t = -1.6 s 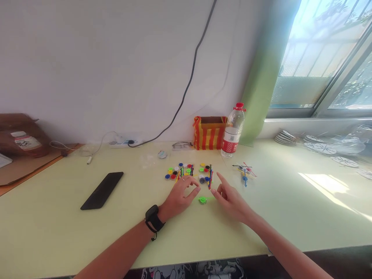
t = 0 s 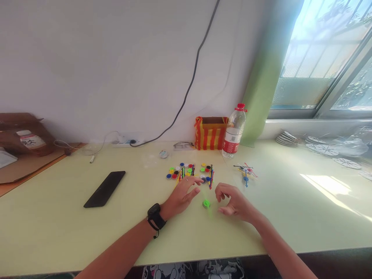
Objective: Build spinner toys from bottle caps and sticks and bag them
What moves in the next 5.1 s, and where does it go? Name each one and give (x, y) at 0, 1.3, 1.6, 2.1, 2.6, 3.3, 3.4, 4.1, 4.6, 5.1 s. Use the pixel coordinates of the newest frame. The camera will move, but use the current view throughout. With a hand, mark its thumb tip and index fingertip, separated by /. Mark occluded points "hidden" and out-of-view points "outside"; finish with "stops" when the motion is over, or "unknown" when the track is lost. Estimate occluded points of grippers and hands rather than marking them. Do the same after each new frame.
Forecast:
green spinner toy: (206, 204) (206, 204) (206, 204) (206, 204) (206, 204) (206, 204) (206, 203) (202, 195) (206, 193) (202, 182)
left hand: (200, 188)/(205, 183) (199, 189)/(201, 188) (195, 183)/(197, 181) (206, 197)/(206, 191) (207, 202)/(208, 193) (207, 207)/(209, 195) (207, 209)/(210, 198) (204, 200)/(206, 195) (206, 192)/(211, 187) (201, 186)/(198, 183)
right hand: (216, 210)/(222, 203) (232, 181)/(232, 190) (244, 183)/(240, 200) (228, 180)/(236, 186) (227, 183)/(238, 193) (233, 187)/(223, 177) (232, 184)/(226, 176) (220, 189)/(216, 180) (215, 191)/(212, 190) (212, 183)/(206, 174)

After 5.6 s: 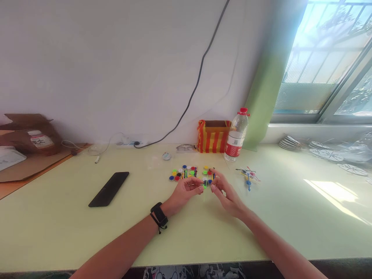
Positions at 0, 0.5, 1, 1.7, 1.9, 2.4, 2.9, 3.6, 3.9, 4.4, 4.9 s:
right hand: (214, 186)/(208, 190) (208, 192)/(210, 190) (213, 188)/(217, 167) (208, 193)/(209, 192) (210, 191)/(209, 187) (217, 182)/(224, 199) (209, 192)/(207, 186) (212, 188)/(210, 173) (216, 180)/(209, 193) (210, 191)/(207, 184) (210, 194)/(219, 165)

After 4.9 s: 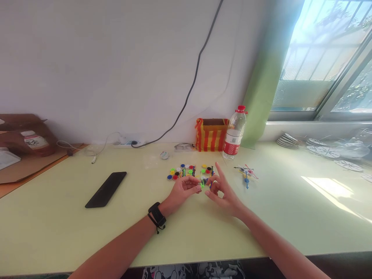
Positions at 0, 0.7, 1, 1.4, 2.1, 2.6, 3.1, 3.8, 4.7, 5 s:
green spinner toy: (203, 187) (203, 188) (203, 188) (203, 187) (204, 188) (204, 188) (203, 187) (199, 185) (201, 194) (202, 197)
red spinner toy: (249, 170) (249, 170) (249, 170) (249, 170) (249, 170) (249, 170) hidden hidden (214, 201) (210, 202)
blue spinner toy: (246, 181) (246, 181) (246, 181) (246, 181) (246, 181) (246, 181) hidden hidden hidden (220, 208)
black spinner toy: (242, 169) (242, 169) (242, 169) (242, 169) (242, 169) (242, 169) (239, 170) (236, 171) (201, 210) (200, 210)
white spinner toy: (248, 173) (248, 173) (248, 173) (248, 173) (248, 173) (248, 173) hidden hidden (208, 205) (207, 207)
yellow spinner toy: (245, 177) (245, 177) (245, 177) (245, 177) (245, 177) (245, 177) hidden hidden hidden (215, 209)
left hand: (203, 188)/(200, 184) (204, 190)/(201, 186) (204, 190)/(201, 185) (204, 189)/(201, 185) (203, 190)/(201, 186) (204, 191)/(201, 186) (202, 186)/(203, 183) (203, 186)/(199, 182) (205, 191)/(209, 191) (211, 215)/(213, 192)
right hand: (208, 192)/(217, 164) (206, 192)/(207, 188) (207, 192)/(206, 177) (210, 187)/(218, 202) (209, 192)/(207, 172) (207, 191)/(210, 192) (231, 176)/(235, 163) (240, 175)/(235, 169) (213, 209)/(204, 195) (216, 212)/(213, 193)

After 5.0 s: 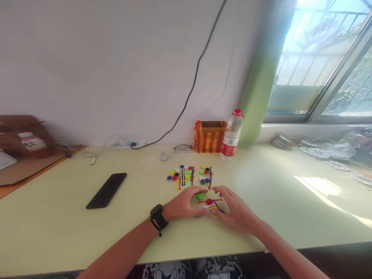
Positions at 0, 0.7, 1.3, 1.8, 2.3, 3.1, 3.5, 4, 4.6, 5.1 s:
yellow spinner toy: (214, 208) (213, 213) (214, 215) (212, 212) stops
clear plastic bag: hidden hidden hidden hidden hidden hidden (193, 150) (200, 151) (195, 160) (197, 155)
left hand: (210, 213)/(211, 192) (210, 225)/(215, 195) (208, 220)/(217, 195) (208, 207)/(210, 184) (200, 161)/(199, 158) (194, 164)/(195, 160) (191, 150)/(196, 148) (194, 140)/(195, 143) (193, 153)/(192, 154) (184, 160)/(187, 150)
right hand: (215, 211)/(211, 192) (218, 208)/(215, 204) (221, 210)/(214, 204) (213, 215)/(208, 198) (218, 141)/(214, 139) (226, 150)/(221, 150) (231, 149)/(224, 147) (205, 154)/(201, 148) (204, 166)/(196, 160) (212, 156)/(209, 154)

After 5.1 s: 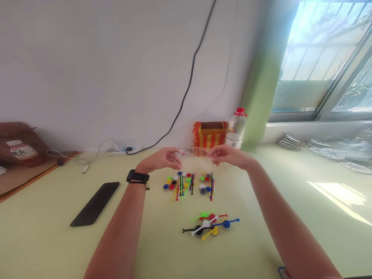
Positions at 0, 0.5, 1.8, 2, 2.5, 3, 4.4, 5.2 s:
green spinner toy: (204, 215) (204, 215) (204, 215) (204, 215) (204, 215) (204, 215) (204, 215) (201, 185)
clear plastic bag: (196, 161) (196, 157) (196, 153) (195, 155) (193, 161) (192, 161) (186, 160) (186, 164)
left hand: (181, 167)/(185, 155) (183, 167)/(187, 154) (188, 148)/(188, 150) (187, 148)/(185, 150) (194, 156)/(195, 156) (192, 156)/(194, 157) (187, 167)/(187, 154) (187, 169)/(194, 159)
right hand: (213, 162)/(209, 159) (211, 157)/(206, 146) (205, 151)/(207, 149) (207, 151)/(209, 151) (215, 168)/(197, 156) (218, 167)/(195, 157) (201, 198)/(196, 199) (206, 181)/(203, 180)

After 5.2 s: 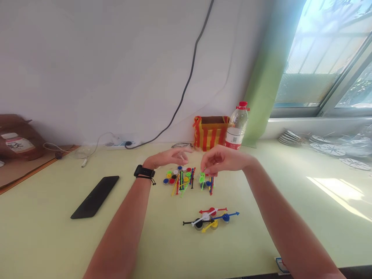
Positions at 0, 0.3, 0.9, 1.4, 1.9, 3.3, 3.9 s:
green spinner toy: (202, 179) (213, 139) (196, 159) (179, 167) (178, 166) hidden (182, 168)
red spinner toy: (213, 211) (213, 211) (213, 211) (213, 211) (207, 193) (199, 153) (189, 166)
right hand: (206, 175)/(203, 175) (225, 137)/(225, 136) (211, 150)/(207, 147) (208, 208)/(202, 204) (204, 193)/(195, 190) (207, 147)/(208, 146) (204, 155)/(202, 157)

